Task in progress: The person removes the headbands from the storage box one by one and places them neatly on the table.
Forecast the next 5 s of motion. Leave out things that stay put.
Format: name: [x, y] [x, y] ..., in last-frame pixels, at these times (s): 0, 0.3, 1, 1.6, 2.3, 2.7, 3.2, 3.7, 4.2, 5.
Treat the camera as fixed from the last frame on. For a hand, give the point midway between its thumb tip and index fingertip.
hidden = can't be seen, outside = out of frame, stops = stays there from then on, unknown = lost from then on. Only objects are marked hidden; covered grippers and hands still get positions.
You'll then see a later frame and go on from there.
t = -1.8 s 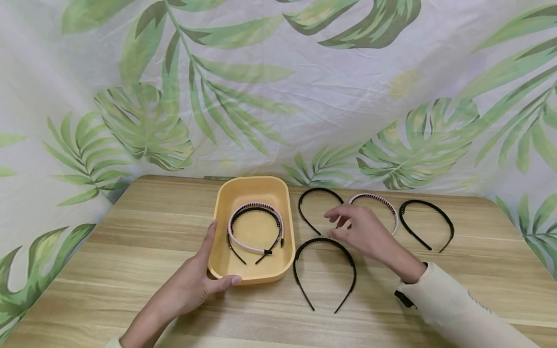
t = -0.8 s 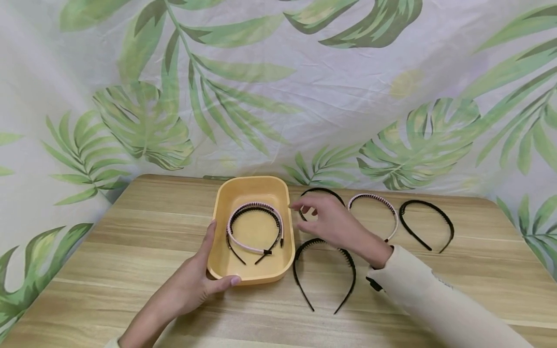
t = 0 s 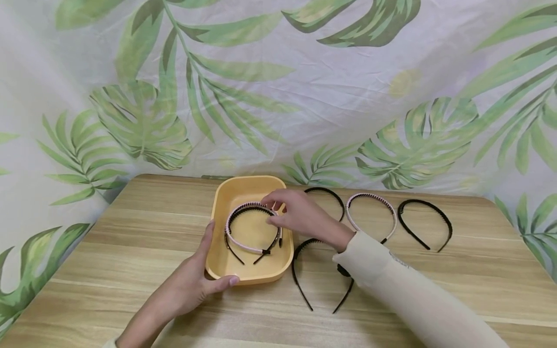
right hand: [254, 212] [247, 210] [244, 203] [242, 198] [242, 199] [245, 199] [244, 198] [241, 198] stops

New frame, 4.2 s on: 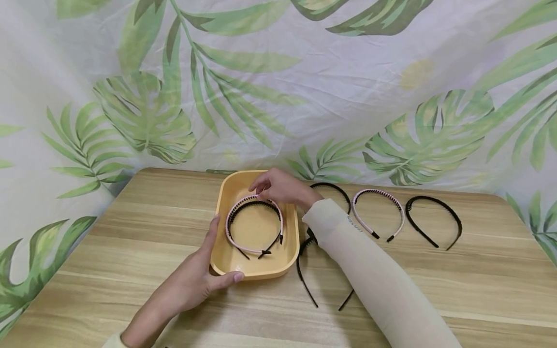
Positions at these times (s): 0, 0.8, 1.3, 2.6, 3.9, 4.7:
pink toothed headband: [255, 224] [255, 225] [255, 225] [261, 214] [347, 236] [384, 260]
right hand: [245, 194] [244, 197] [243, 197] [255, 182] [343, 202] [382, 228]

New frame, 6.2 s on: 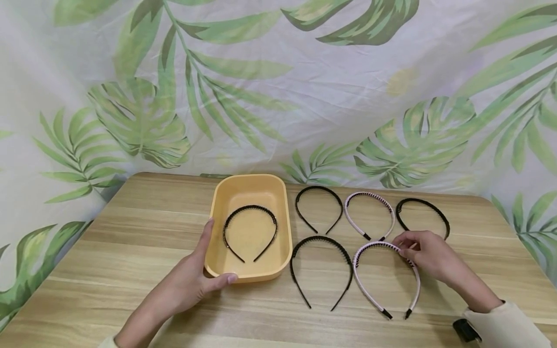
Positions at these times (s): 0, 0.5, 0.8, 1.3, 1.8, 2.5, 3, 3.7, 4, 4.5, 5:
right hand: [384, 247] [382, 247] [381, 247] [382, 246] [379, 239] [358, 229] [330, 225] [287, 218] [272, 217] [255, 216] [245, 210]

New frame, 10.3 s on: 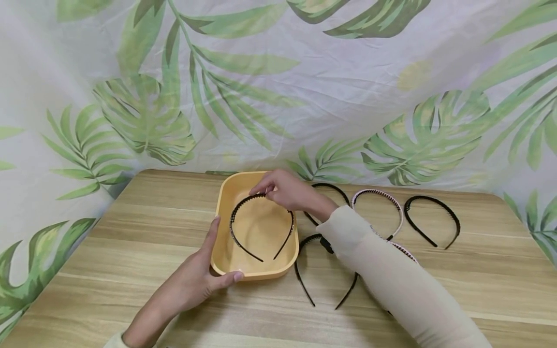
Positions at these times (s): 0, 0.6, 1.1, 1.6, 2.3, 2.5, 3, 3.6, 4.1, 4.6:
black headband with blue pattern: [262, 226] [294, 228] [332, 233] [367, 242] [405, 256] [415, 261] [446, 275] [462, 285] stops
right hand: [250, 194] [280, 193] [314, 197] [348, 203] [385, 218] [394, 222] [422, 235] [438, 245] stops

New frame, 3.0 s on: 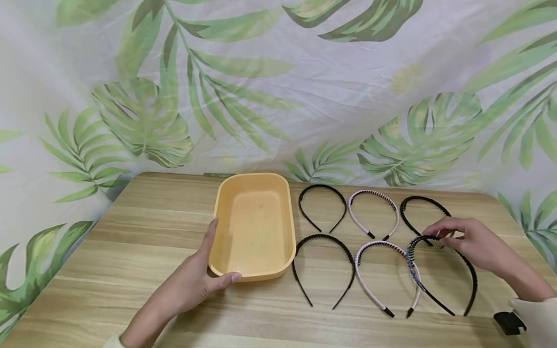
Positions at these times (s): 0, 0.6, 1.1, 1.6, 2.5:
black headband with blue pattern: [442, 274] [457, 283] [456, 284] stops
right hand: [418, 235] [434, 245] [434, 247] [433, 248] [434, 243]

